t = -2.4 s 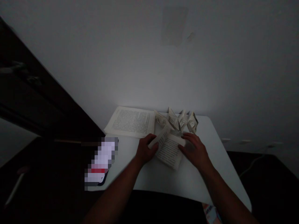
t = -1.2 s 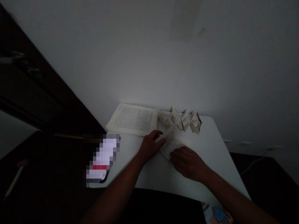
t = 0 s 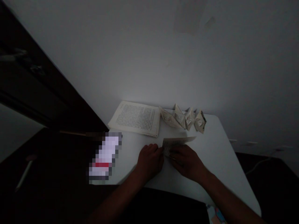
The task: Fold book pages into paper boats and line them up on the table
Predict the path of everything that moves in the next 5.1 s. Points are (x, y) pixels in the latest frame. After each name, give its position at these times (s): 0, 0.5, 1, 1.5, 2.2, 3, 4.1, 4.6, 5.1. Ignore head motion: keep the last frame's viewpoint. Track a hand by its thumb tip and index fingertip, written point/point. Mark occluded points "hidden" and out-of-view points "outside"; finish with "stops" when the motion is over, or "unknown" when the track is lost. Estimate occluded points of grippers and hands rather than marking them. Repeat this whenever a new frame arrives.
partly folded book page: (176, 144) (175, 145) (178, 146) (178, 144) (180, 140) stops
left hand: (161, 155)/(163, 151) (162, 155)/(163, 151) (165, 156)/(167, 151) (172, 164)/(175, 152) (173, 159)/(176, 147) (173, 159)/(173, 145) (173, 158)/(171, 143) (173, 158)/(169, 142) (174, 161)/(174, 145)
right hand: (173, 160)/(170, 159) (179, 155)/(179, 158) (182, 152)/(184, 159) (182, 149)/(185, 157) (183, 146)/(185, 153) stops

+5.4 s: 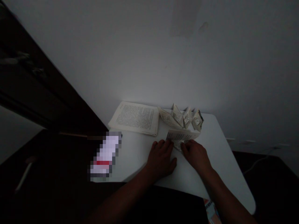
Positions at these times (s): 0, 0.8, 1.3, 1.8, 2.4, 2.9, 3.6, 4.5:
left hand: (176, 160)/(174, 144) (175, 158)/(172, 143) (176, 158)/(171, 144) (175, 158)/(173, 146) (175, 159)/(171, 144) (174, 159)/(174, 148) (175, 158)/(181, 151) (175, 160)/(175, 147)
right hand: (183, 144)/(185, 151) (183, 143)/(185, 150) (183, 143)/(185, 151) (182, 143)/(185, 150) (182, 143)/(184, 150) (182, 143)/(184, 150) (180, 144)/(185, 151) (186, 156)/(192, 160)

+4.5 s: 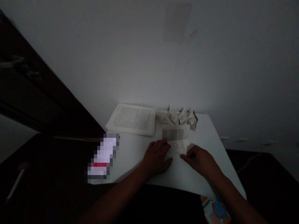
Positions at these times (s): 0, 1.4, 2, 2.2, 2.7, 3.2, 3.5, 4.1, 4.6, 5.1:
partly folded book page: (176, 138) (175, 144) (174, 146) (176, 147) (174, 155) (172, 161) (173, 160) (174, 150) (173, 149) (171, 143)
left hand: (171, 160)/(171, 147) (164, 148)/(162, 145) (163, 144)/(162, 144) (162, 144)/(163, 143) (162, 146)/(164, 143) (162, 156)/(164, 154) (159, 159)/(162, 158) (160, 156)/(157, 155) (161, 155)/(157, 155) (162, 151)/(157, 152)
right hand: (182, 155)/(188, 159) (182, 141)/(182, 140) (176, 144)/(179, 140) (180, 143)/(179, 141) (184, 145)/(179, 143) (189, 157)/(178, 155) (189, 163)/(179, 159) (182, 159)/(181, 154) (181, 157)/(180, 153) (170, 150)/(175, 150)

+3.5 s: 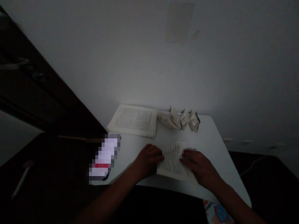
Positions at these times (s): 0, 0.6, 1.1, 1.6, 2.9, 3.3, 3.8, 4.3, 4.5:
partly folded book page: (175, 162) (176, 152) (175, 151) (172, 145) (172, 147) (173, 147) (171, 146) (171, 144) (172, 147)
left hand: (160, 161)/(163, 160) (161, 158)/(159, 157) (163, 157)/(158, 156) (163, 153)/(158, 154) (158, 153)/(154, 153) (157, 153)/(154, 152) (159, 153)/(157, 144) (148, 144)/(153, 141) (156, 143)/(157, 140)
right hand: (191, 165)/(181, 161) (184, 162)/(182, 156) (183, 159)/(181, 155) (172, 152)/(176, 152) (186, 155)/(190, 158) (189, 156)/(192, 158) (184, 145)/(185, 138) (184, 148)/(186, 146) (185, 149)/(185, 148)

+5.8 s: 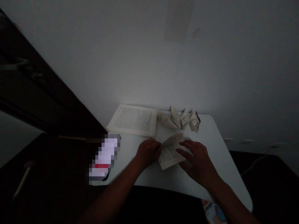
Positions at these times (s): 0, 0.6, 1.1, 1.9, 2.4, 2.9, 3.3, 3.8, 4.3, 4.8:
partly folded book page: (171, 152) (171, 151) (171, 148) (172, 146) (175, 145) (178, 142) stops
left hand: (159, 147)/(160, 147) (157, 150)/(161, 149) (155, 154)/(159, 151) (155, 153)/(159, 151) (165, 160)/(169, 155) (170, 162)/(172, 151) (171, 162)/(171, 149) (172, 163)/(170, 149) (170, 161)/(167, 147) (170, 161)/(167, 147)
right hand: (182, 160)/(177, 151) (172, 167)/(168, 159) (171, 163)/(169, 159) (176, 154)/(176, 158) (177, 151)/(178, 156) (180, 149)/(181, 151) (180, 149)/(182, 151) (180, 149)/(183, 152) stops

